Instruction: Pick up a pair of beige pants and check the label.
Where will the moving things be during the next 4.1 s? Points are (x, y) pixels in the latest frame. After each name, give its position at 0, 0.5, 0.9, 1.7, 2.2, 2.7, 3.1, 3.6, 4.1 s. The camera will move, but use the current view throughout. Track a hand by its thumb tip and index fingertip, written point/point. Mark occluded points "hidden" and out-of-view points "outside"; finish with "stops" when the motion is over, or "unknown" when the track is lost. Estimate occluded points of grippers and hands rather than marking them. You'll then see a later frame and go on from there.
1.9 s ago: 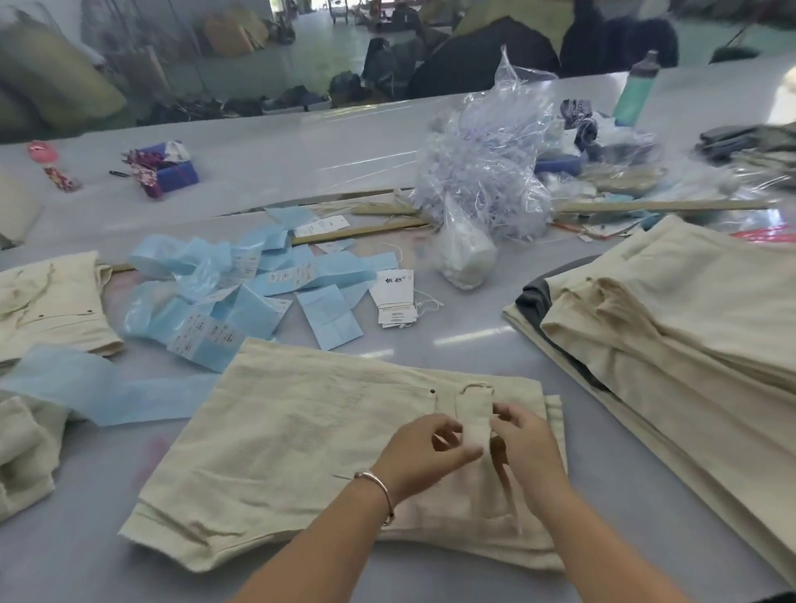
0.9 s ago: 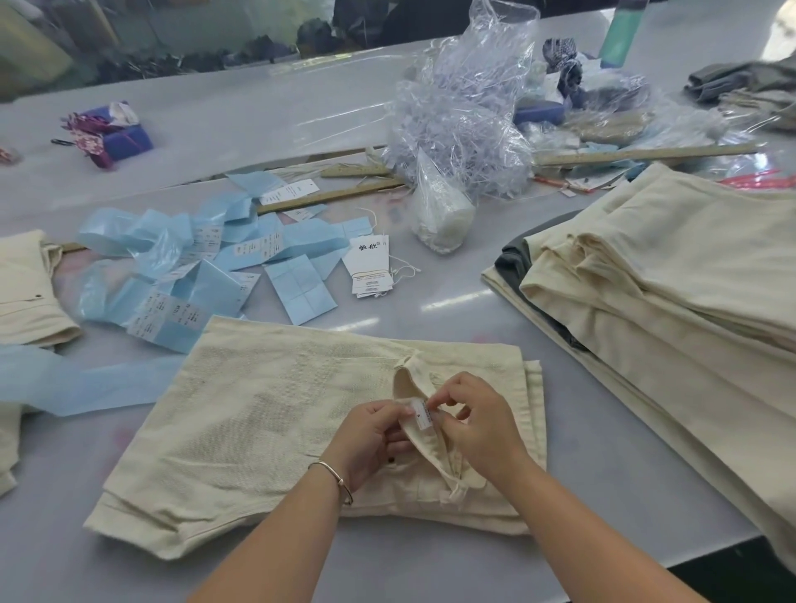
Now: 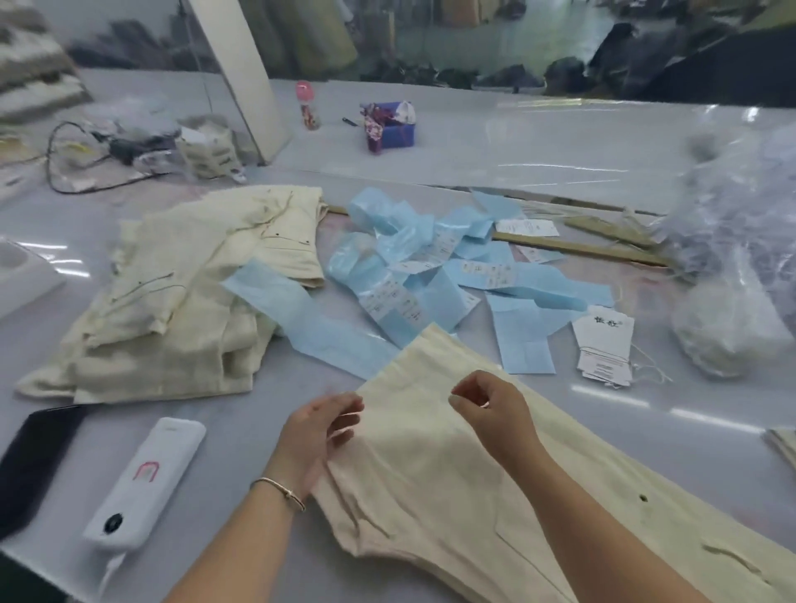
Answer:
blue sticker backing strip: (367, 342) (359, 326) (366, 311) (383, 329) (357, 299) (379, 309) (384, 314) (384, 326) (388, 327)
left hand: (351, 396)/(360, 401) (309, 337)/(288, 336) (330, 310)/(337, 322) (317, 335)/(335, 316) (233, 236)/(241, 204) (417, 313)/(405, 270) (383, 307)/(389, 301) (351, 291)/(341, 301) (393, 302)/(394, 288)
right hand: (451, 400)/(454, 399) (392, 314)/(410, 287) (408, 295)/(419, 276) (406, 324)/(404, 328) (443, 327)/(454, 318) (436, 293)/(464, 293) (439, 278)/(451, 254) (476, 291)/(474, 262) (489, 293)/(506, 273)

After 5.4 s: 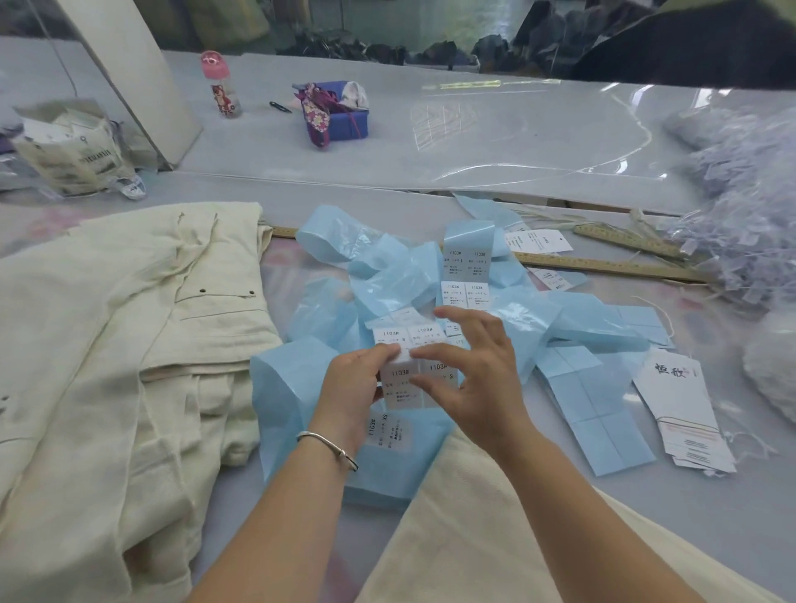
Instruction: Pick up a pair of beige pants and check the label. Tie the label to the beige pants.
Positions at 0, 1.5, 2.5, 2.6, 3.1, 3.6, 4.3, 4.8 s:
blue sticker backing strip: (361, 404) (335, 387) stops
small white printed sticker: (430, 369) (723, 443) (691, 314) (665, 311) (713, 280) outside outside outside
white paper hang tag: (677, 395) (677, 395) (707, 394) (702, 391) (751, 343) (771, 386) outside outside
banded stack of white hang tags: (685, 416) (685, 416) (672, 446) (658, 442) (669, 377) (681, 400) stops
left hand: (397, 346)/(410, 354) (696, 443)/(710, 453) (706, 392)/(714, 324) (689, 387)/(684, 320) (762, 372)/(723, 298) outside outside/(795, 325) outside
right hand: (410, 376)/(414, 352) (781, 438)/(790, 428) (716, 395)/(742, 342) (722, 389)/(731, 372) (795, 343)/(775, 338) outside outside outside

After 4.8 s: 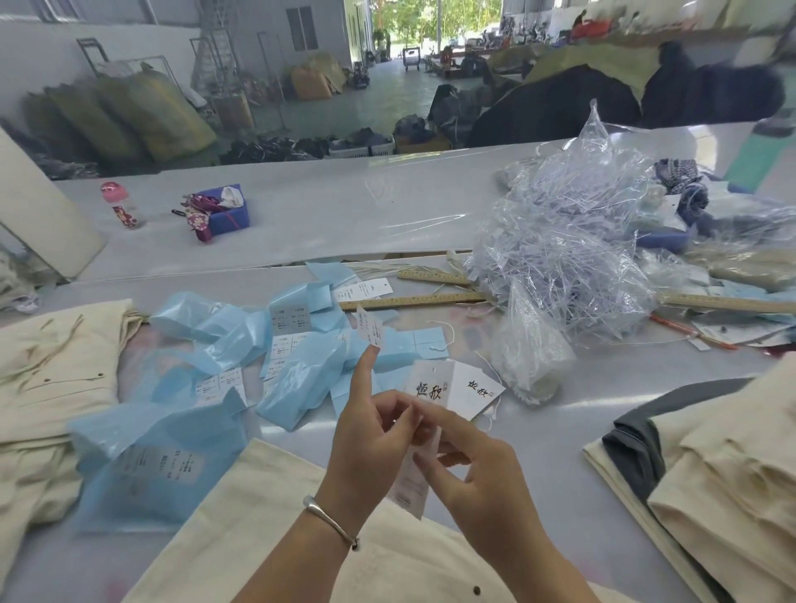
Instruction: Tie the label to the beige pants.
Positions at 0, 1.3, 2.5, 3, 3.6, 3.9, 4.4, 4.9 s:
small white printed sticker: (368, 328) outside outside (366, 589) (383, 496) (376, 501) hidden hidden
white paper hang tag: (420, 438) outside outside (363, 590) (385, 485) (377, 494) (374, 517) outside
thin white tag string: hidden hidden hidden hidden (482, 430) (470, 436) (447, 469) outside
left hand: (416, 402)/(380, 339) outside outside/(256, 530) (351, 594)/(356, 585) (378, 455)/(370, 492) (375, 470)/(378, 488) (386, 498)/(383, 514) (294, 563)/(289, 586)
right hand: (419, 451)/(403, 396) outside/(339, 561) outside/(323, 540) (375, 536)/(401, 491) (484, 445)/(481, 423) (470, 433)/(476, 436) (437, 459)/(443, 459) outside

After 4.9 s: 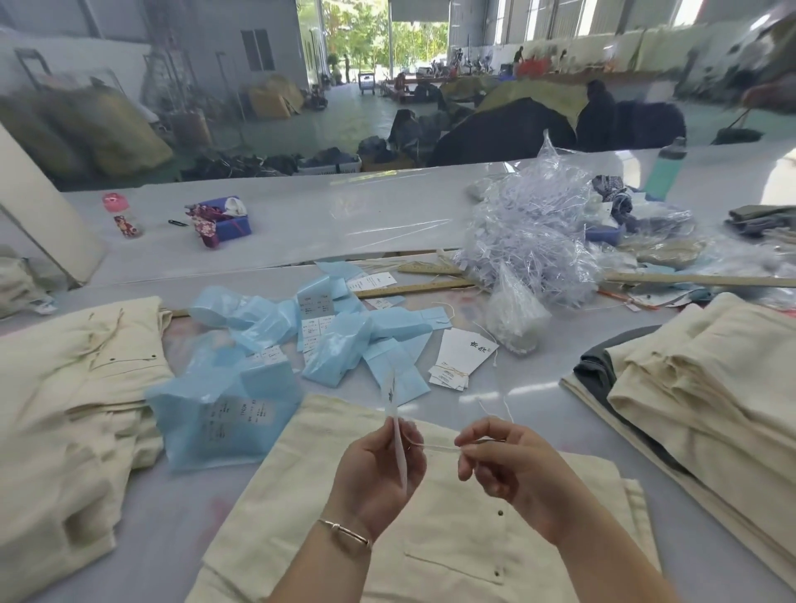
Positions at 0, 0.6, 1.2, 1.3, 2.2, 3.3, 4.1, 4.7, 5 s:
small white printed sticker: hidden (377, 476) (376, 554) (373, 556) hidden hidden hidden hidden hidden
white paper hang tag: (399, 441) (372, 477) (366, 564) (364, 568) (404, 512) hidden (677, 494) (677, 494) (669, 494)
thin white tag string: (442, 446) (412, 475) (391, 470) (398, 468) (433, 530) (568, 478) (560, 469) (566, 458) (593, 467)
left hand: (400, 422)/(408, 423) (366, 449)/(382, 449) (382, 478)/(392, 467) (377, 482)/(394, 474) (419, 469)/(419, 478) (563, 473)/(559, 465) (552, 466)/(555, 474) (547, 440)/(548, 446) (575, 440)/(577, 444)
right hand: (464, 456)/(459, 444) (435, 472)/(436, 467) (391, 473)/(389, 502) (402, 463)/(401, 501) (447, 480)/(440, 463) (664, 419)/(662, 425) (560, 473)/(550, 473) (595, 466)/(588, 455) (619, 480)/(618, 438)

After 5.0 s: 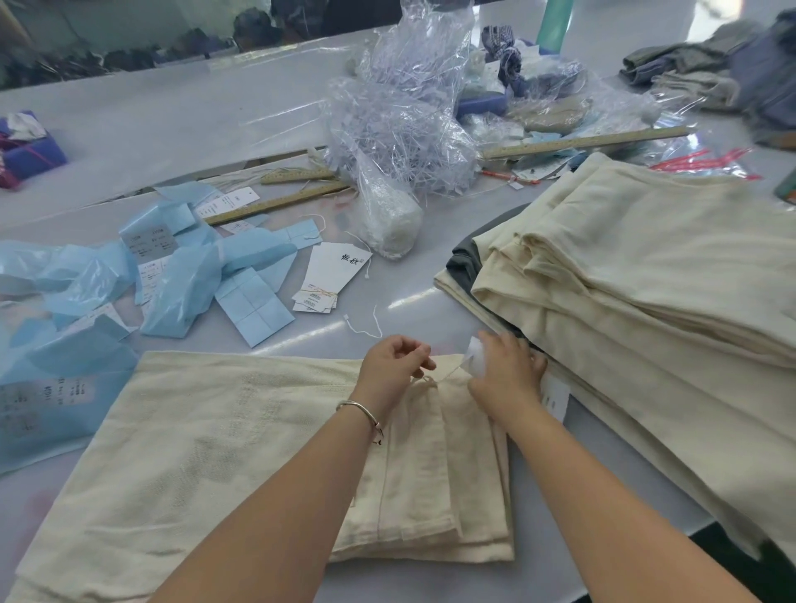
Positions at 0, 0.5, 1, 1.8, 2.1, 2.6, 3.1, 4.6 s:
white paper hang tag: (516, 379) (499, 417) (517, 434) (449, 358) (447, 358) (447, 361) (448, 357) (447, 367)
thin white tag string: (443, 370) (425, 373) (446, 412) (439, 378) (438, 378) (442, 378) (442, 367) (442, 365)
left hand: (426, 347)/(425, 351) (417, 344)/(420, 343) (437, 403)/(441, 401) (434, 377)/(436, 390) (432, 375)/(431, 385) (436, 373)/(433, 382) (433, 357)/(434, 367) (435, 361)/(438, 372)
right hand: (477, 373)/(479, 332) (462, 445)/(463, 434) (450, 419)/(451, 414) (446, 382)/(445, 374) (444, 376)/(444, 366) (450, 377)/(451, 371) (443, 370)/(449, 366) (445, 371)/(443, 361)

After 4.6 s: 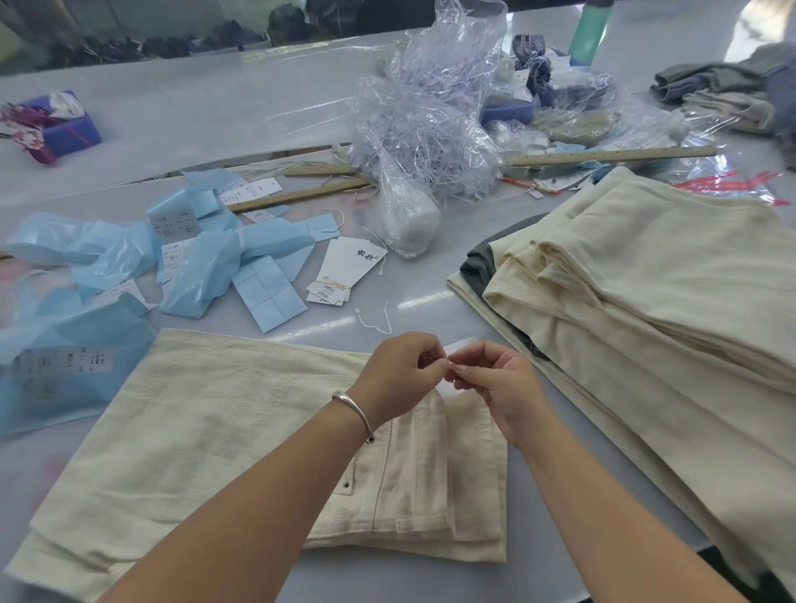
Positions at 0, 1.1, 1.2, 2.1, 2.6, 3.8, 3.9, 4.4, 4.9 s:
folded beige pants: (280, 448) (280, 448) (280, 448) (280, 448) (271, 459) outside outside (769, 241) hidden
white paper hang tag: (454, 368) (452, 377) (453, 378) (488, 366) (488, 366) hidden hidden hidden hidden
thin white tag string: (449, 364) (450, 367) (450, 368) (426, 372) (413, 374) hidden hidden hidden hidden
left hand: (443, 359)/(445, 370) (442, 365)/(444, 373) (443, 365)/(443, 375) (351, 361)/(348, 366) (157, 454)/(78, 459) (682, 198)/(656, 168) (676, 262)/(654, 258) (465, 273)/(472, 272) outside
right hand: (452, 370)/(451, 360) (454, 370)/(462, 362) (452, 370)/(460, 361) (381, 368)/(402, 353) (311, 413)/(354, 364) outside outside (593, 254)/(605, 256) outside

